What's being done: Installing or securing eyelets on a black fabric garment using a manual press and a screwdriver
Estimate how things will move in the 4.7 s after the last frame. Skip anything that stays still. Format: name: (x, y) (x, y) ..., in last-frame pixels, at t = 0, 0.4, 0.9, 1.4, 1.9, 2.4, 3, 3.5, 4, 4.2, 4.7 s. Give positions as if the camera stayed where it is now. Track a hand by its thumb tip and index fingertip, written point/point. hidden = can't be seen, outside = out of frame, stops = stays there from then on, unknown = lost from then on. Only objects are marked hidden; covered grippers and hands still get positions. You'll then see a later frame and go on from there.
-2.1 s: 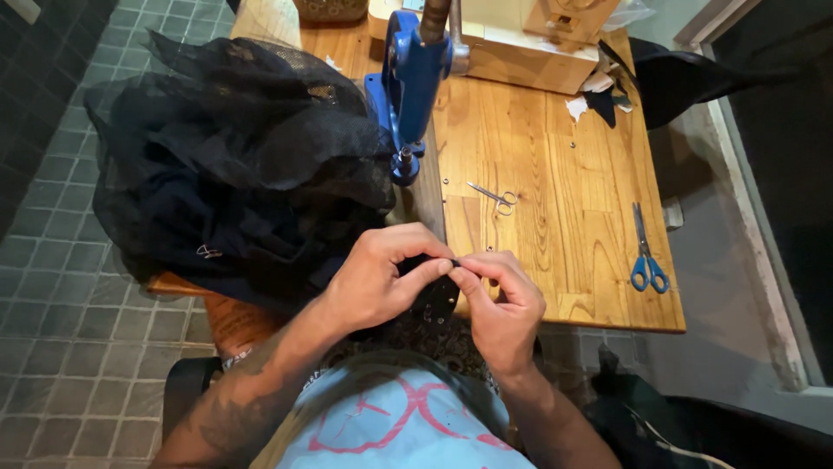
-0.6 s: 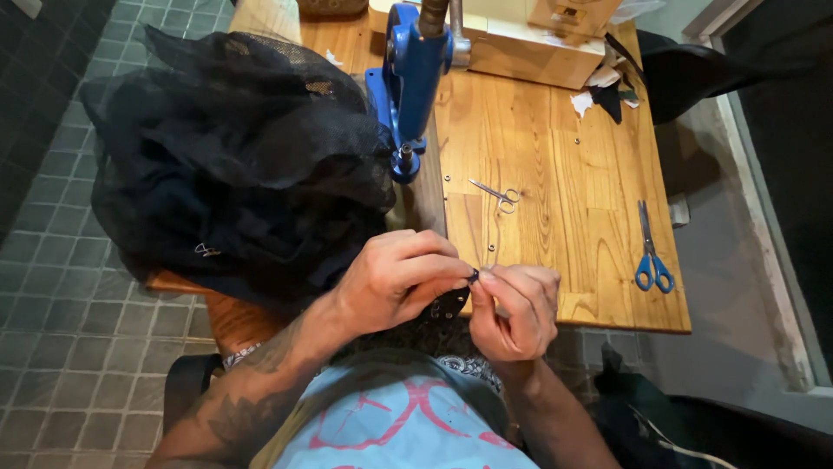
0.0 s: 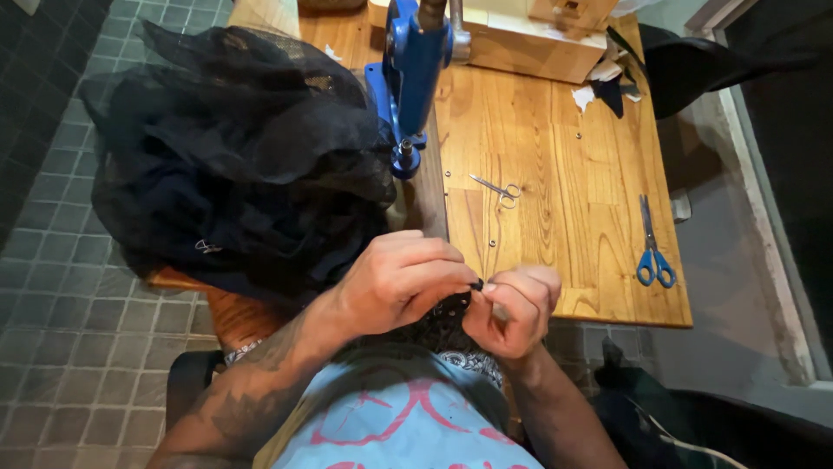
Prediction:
left hand: (464, 281)/(473, 279) (446, 301)/(471, 292) (459, 307)/(475, 295) (454, 315)/(470, 306) (452, 303)/(466, 291) (456, 259)/(457, 261) (437, 227)/(453, 253) (449, 267)/(455, 262) (450, 264)/(455, 249) (456, 263)/(456, 252) (459, 264)/(460, 249)
right hand: (477, 281)/(488, 286) (481, 292)/(486, 295) (485, 296)/(488, 314) (473, 318)/(483, 317) (479, 301)/(473, 304) (472, 260)/(476, 256) (456, 262)/(468, 250) (474, 263)/(472, 248) (469, 258)/(469, 249) (467, 259)/(466, 252) (468, 267)/(463, 256)

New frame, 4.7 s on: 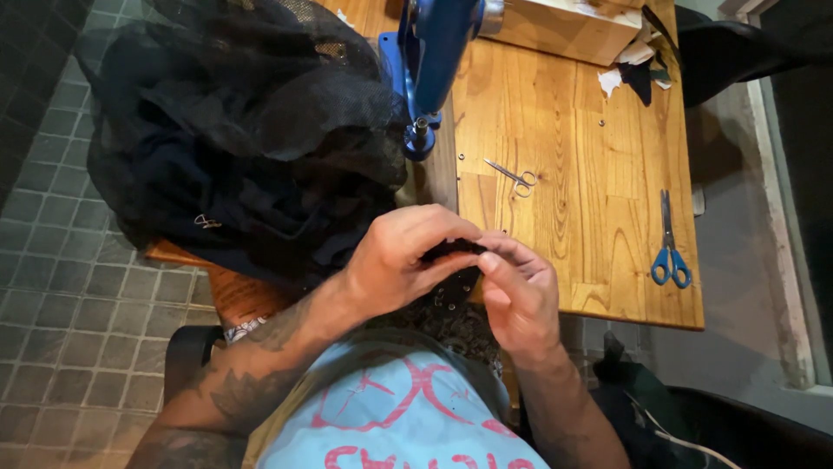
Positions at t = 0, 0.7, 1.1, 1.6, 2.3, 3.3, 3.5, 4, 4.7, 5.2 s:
left hand: (477, 255)/(480, 240) (468, 254)/(469, 221) (469, 257)/(469, 220) (468, 252)/(469, 224) (434, 295)/(442, 294) (444, 258)/(443, 251) (440, 246)/(440, 246) (415, 176)/(414, 182) (418, 158)/(415, 159) (418, 166)/(419, 169)
right hand: (484, 257)/(478, 245) (481, 242)/(472, 240) (477, 247)/(467, 243) (488, 246)/(479, 245) (444, 295)/(452, 296) (453, 258)/(459, 256) (459, 244)/(457, 240) (428, 176)/(427, 163) (421, 166)/(426, 156) (427, 168)/(429, 163)

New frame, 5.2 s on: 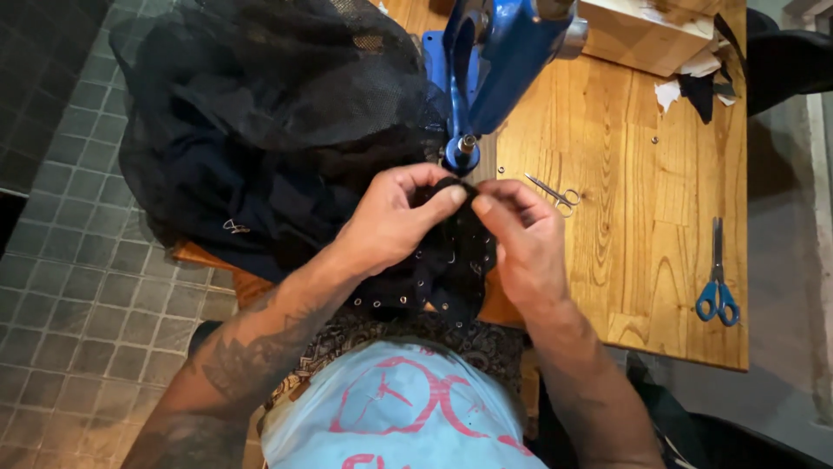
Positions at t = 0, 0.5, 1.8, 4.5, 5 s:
black tulle garment with eyelets: (302, 162) (299, 158) (293, 156) (273, 151) (277, 159)
left hand: (464, 192)/(464, 194) (466, 139)/(466, 139) (477, 154)/(470, 126) (463, 151)/(463, 133) (467, 198)/(424, 127)
right hand: (474, 196)/(476, 188) (473, 141)/(476, 144) (476, 143)/(480, 140) unknown

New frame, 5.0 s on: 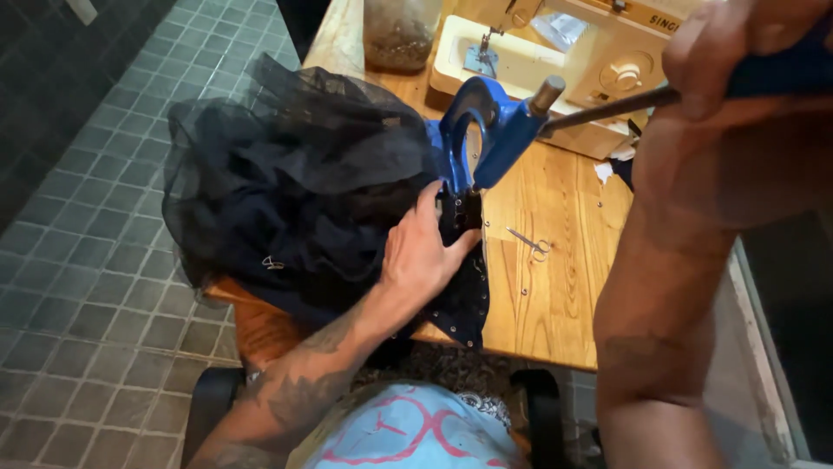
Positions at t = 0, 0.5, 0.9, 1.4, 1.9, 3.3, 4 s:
blue-handled lever of the eyelet press: (677, 94) (714, 97) outside hidden (805, 160) (741, 158) outside
left hand: (475, 233)/(440, 182) (480, 216)/(459, 179) (475, 199)/(467, 181) (481, 206)/(471, 183) (483, 205)/(472, 180) (481, 205)/(471, 180) (472, 204)/(452, 171)
right hand: outside/(784, 44) outside/(809, 62) outside outside outside/(729, 270) (825, 266)/(722, 261) (565, 6)/outside

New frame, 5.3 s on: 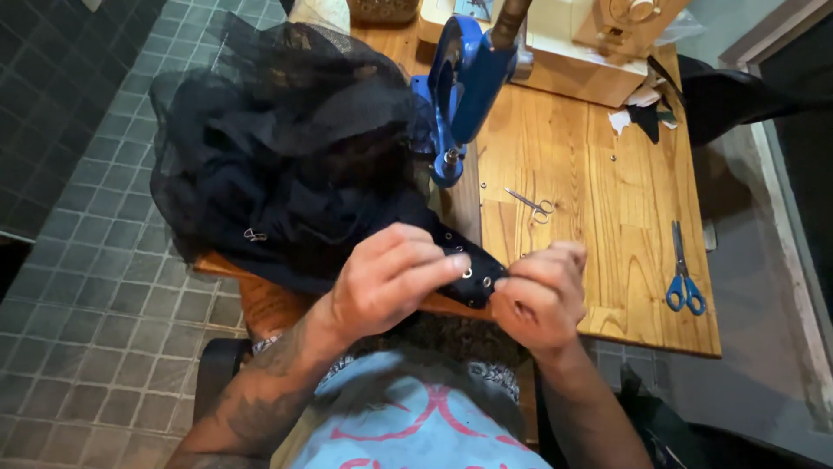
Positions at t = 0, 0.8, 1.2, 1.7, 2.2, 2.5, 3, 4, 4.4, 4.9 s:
left hand: (440, 273)/(468, 261) (423, 291)/(433, 288) (447, 301)/(437, 274) (446, 302)/(425, 266) (440, 300)/(420, 267) (434, 295)/(409, 270) (442, 292)/(406, 266) (438, 316)/(424, 291) (443, 314)/(431, 302) (441, 311)/(428, 309)
right hand: (488, 270)/(497, 283) (486, 292)/(482, 302) (486, 294)/(480, 305) (490, 268)/(493, 266) (512, 254)/(503, 264) (507, 257)/(502, 277) (514, 260)/(508, 271) (575, 235)/(558, 228) (553, 241)/(545, 225) (553, 241)/(547, 224)

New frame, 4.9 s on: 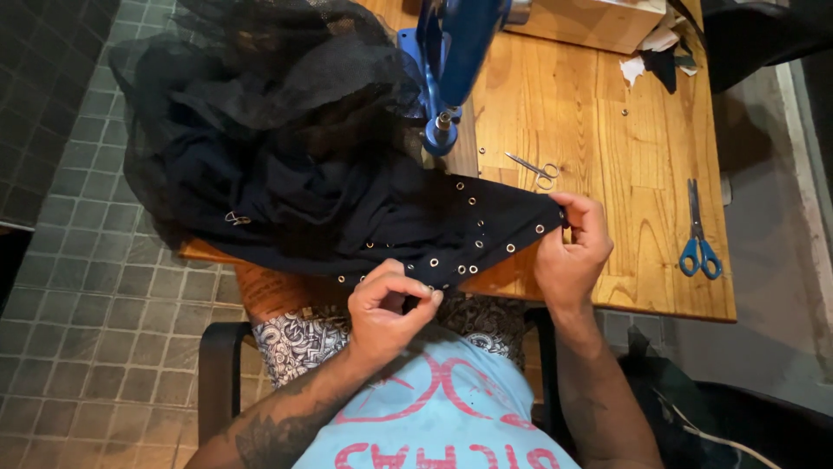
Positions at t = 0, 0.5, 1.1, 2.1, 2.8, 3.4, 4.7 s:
left hand: (440, 292)/(426, 291) (444, 300)/(427, 301) (438, 295)/(417, 294) (420, 280)/(398, 285) (420, 277)/(404, 280) (423, 296)/(402, 294) (432, 306)/(413, 315)
right hand: (559, 211)/(553, 193) (544, 207)/(540, 199) (559, 201)/(559, 197) (454, 271)/(455, 274) (466, 273)/(466, 277) (447, 290)/(455, 285) (466, 296)/(454, 296)

